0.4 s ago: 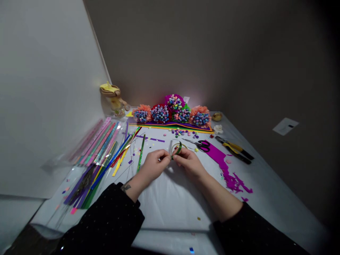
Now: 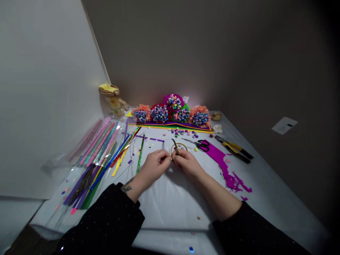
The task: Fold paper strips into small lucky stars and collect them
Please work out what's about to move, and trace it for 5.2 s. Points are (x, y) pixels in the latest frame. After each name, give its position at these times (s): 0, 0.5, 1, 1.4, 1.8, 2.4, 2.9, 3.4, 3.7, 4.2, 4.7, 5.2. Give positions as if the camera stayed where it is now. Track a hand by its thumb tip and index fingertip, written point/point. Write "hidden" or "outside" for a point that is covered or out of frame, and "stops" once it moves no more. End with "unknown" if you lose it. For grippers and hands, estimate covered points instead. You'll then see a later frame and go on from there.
shiny green paper strip: (176, 148) (173, 148) (170, 148) (169, 150) (167, 152) (167, 149) (168, 146) (167, 145) (167, 144) (167, 144) (162, 146) (163, 146)
left hand: (169, 159)/(171, 162) (166, 155)/(168, 159) (169, 156)/(170, 160) (168, 155)/(167, 159) (168, 155)/(165, 158) (169, 155)/(166, 157) (169, 157)/(169, 160) stops

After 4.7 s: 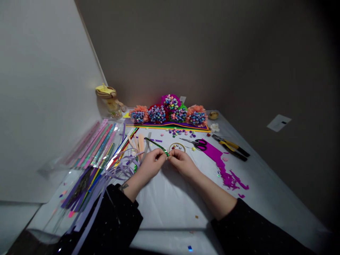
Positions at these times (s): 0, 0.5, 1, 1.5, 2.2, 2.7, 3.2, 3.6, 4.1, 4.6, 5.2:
shiny green paper strip: (159, 146) (160, 146) (161, 148) (162, 148) (164, 150) (165, 151) (166, 147) (166, 147) (167, 155) (161, 153) (167, 156)

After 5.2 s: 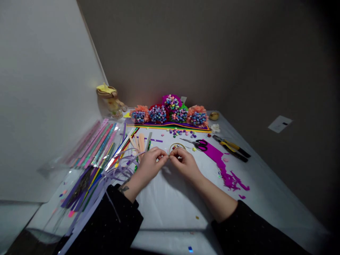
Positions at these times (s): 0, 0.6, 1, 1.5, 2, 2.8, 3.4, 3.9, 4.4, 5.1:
shiny green paper strip: (168, 157) (168, 157) (168, 158) (168, 158) (168, 157) (157, 156) (157, 156) (157, 155) (164, 174) (182, 173)

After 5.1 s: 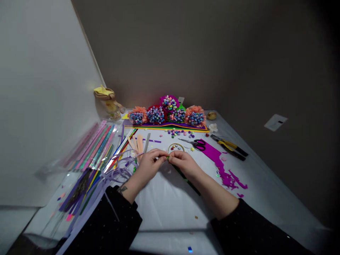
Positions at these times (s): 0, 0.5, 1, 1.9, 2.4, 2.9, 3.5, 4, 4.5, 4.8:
shiny green paper strip: (180, 173) (172, 163) (168, 160) (171, 157) (169, 155) (167, 156) (168, 157) (165, 155) (162, 153) (162, 153)
left hand: (165, 157)/(169, 157) (165, 158)/(168, 158) (163, 160)/(165, 162) (164, 157)/(165, 159) (164, 154)/(163, 158) (165, 156)/(165, 158) (169, 157)/(164, 160) (166, 155)/(162, 159) (166, 156)/(163, 161) (165, 153)/(161, 157)
right hand: (168, 159)/(171, 162) (168, 159)/(170, 162) (170, 158)/(170, 163) (170, 158)/(169, 158) (171, 156)/(170, 159) (170, 156)/(170, 158) (171, 156)/(172, 159) (169, 158)/(168, 155) (169, 157)/(166, 157) (170, 158)/(168, 158)

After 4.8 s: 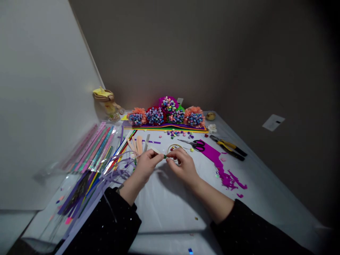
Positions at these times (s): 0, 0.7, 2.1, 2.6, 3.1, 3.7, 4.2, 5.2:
shiny green paper strip: (161, 154) (164, 156) (177, 174) (176, 170) (173, 158) (168, 157) (165, 156) (165, 156)
left hand: (164, 155)/(161, 158) (166, 158)/(165, 160) (165, 159)/(168, 159) (166, 159)/(167, 159) (166, 159)/(166, 160) (167, 159)/(166, 162) (165, 155)/(162, 158) (166, 155)/(161, 159)

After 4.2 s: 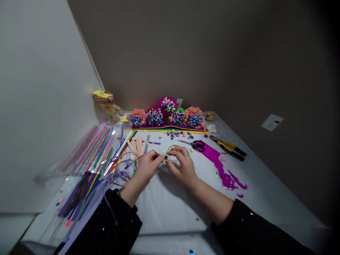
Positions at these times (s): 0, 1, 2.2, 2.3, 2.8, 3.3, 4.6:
shiny green paper strip: (165, 157) (165, 157) (177, 176) (178, 172) (168, 162) (166, 161) (167, 156)
left hand: (165, 156)/(162, 159) (166, 156)/(162, 160) (165, 159)/(165, 163) (164, 158)/(165, 162) (167, 162)/(172, 158) (165, 162)/(168, 160) (167, 159)/(167, 161)
right hand: (169, 160)/(168, 156) (169, 159)/(171, 162) (169, 160)/(170, 163) (169, 159)/(170, 162) (168, 161)/(168, 163) (166, 160)/(170, 164) (171, 158)/(171, 160)

